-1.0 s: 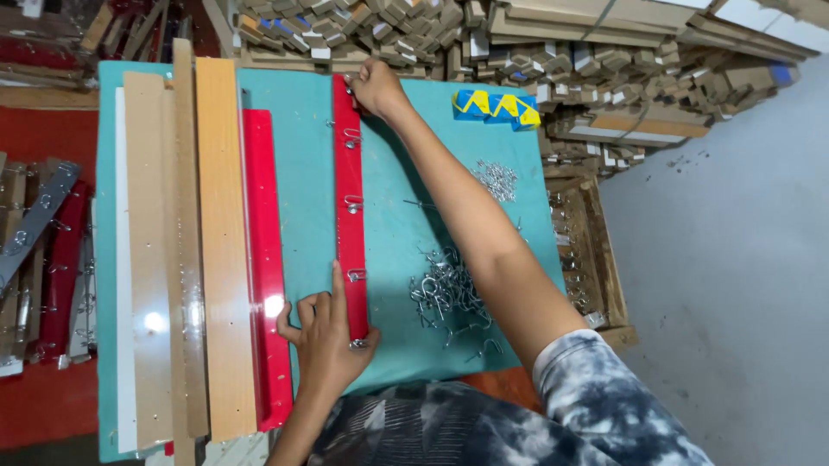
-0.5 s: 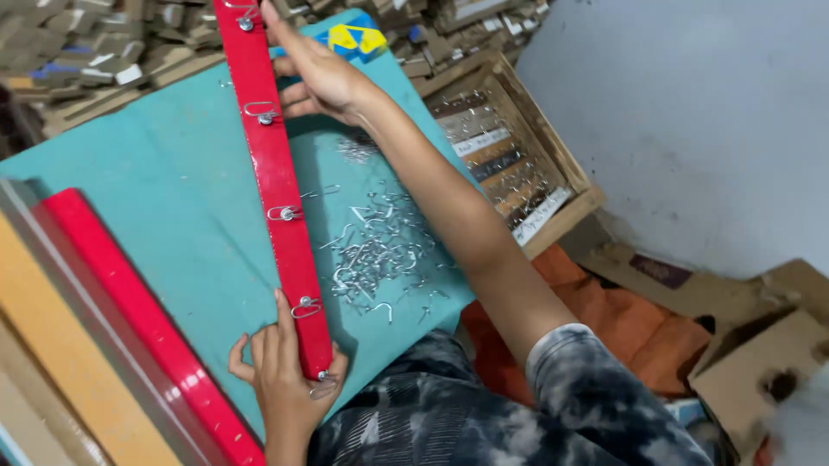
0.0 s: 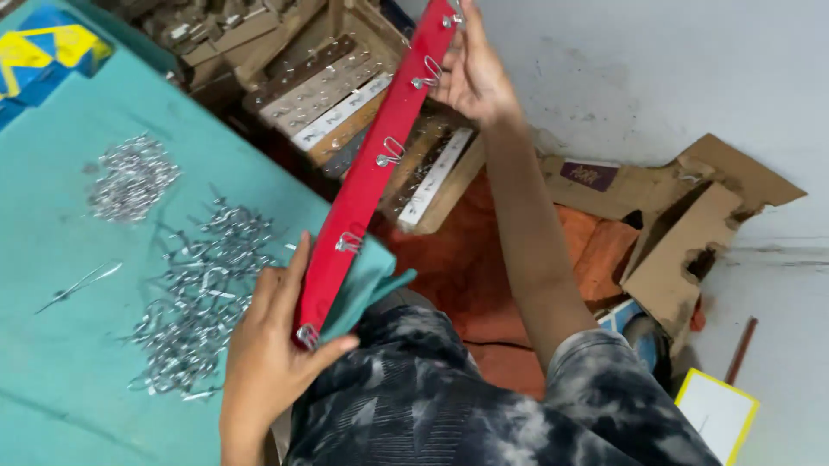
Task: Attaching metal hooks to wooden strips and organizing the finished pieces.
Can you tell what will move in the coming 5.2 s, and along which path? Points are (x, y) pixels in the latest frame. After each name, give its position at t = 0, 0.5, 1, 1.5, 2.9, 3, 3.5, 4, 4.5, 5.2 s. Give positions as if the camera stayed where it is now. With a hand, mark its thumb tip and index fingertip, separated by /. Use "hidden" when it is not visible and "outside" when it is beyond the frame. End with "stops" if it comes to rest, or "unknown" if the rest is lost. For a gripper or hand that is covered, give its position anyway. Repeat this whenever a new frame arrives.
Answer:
red wooden strip with metal hooks: (380, 162) (405, 171) (418, 190) (404, 210) (360, 239) stops
left hand: (359, 338)/(300, 236) (406, 222)/(397, 194) (390, 223)/(390, 211) (362, 254)/(368, 239) (259, 270)/(282, 243) (155, 300)/(179, 263) outside outside outside outside
right hand: (463, 5)/(431, 39) (435, 184)/(438, 175) (415, 215)/(415, 204) (416, 222)/(416, 213) (330, 210)/(337, 230) (264, 213)/(278, 247) outside outside outside outside

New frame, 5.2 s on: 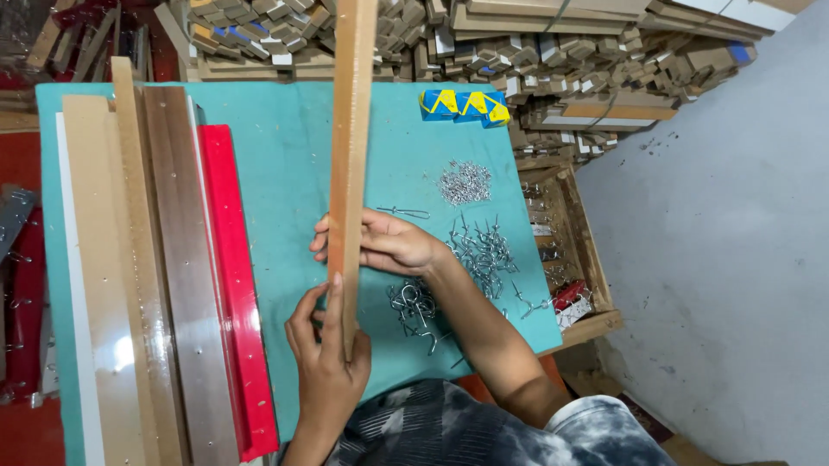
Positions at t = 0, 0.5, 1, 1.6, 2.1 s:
orange-tan wooden strip: (347, 181) (343, 235) (347, 238) stops
left hand: (352, 331)/(337, 282) (353, 323)/(334, 278) (363, 320)/(338, 278) (360, 295)/(332, 251) (363, 295)/(334, 249)
right hand: (352, 239)/(319, 229) (479, 175)/(472, 167) (467, 181)/(467, 171) (471, 172)/(474, 172) (433, 154)/(431, 150)

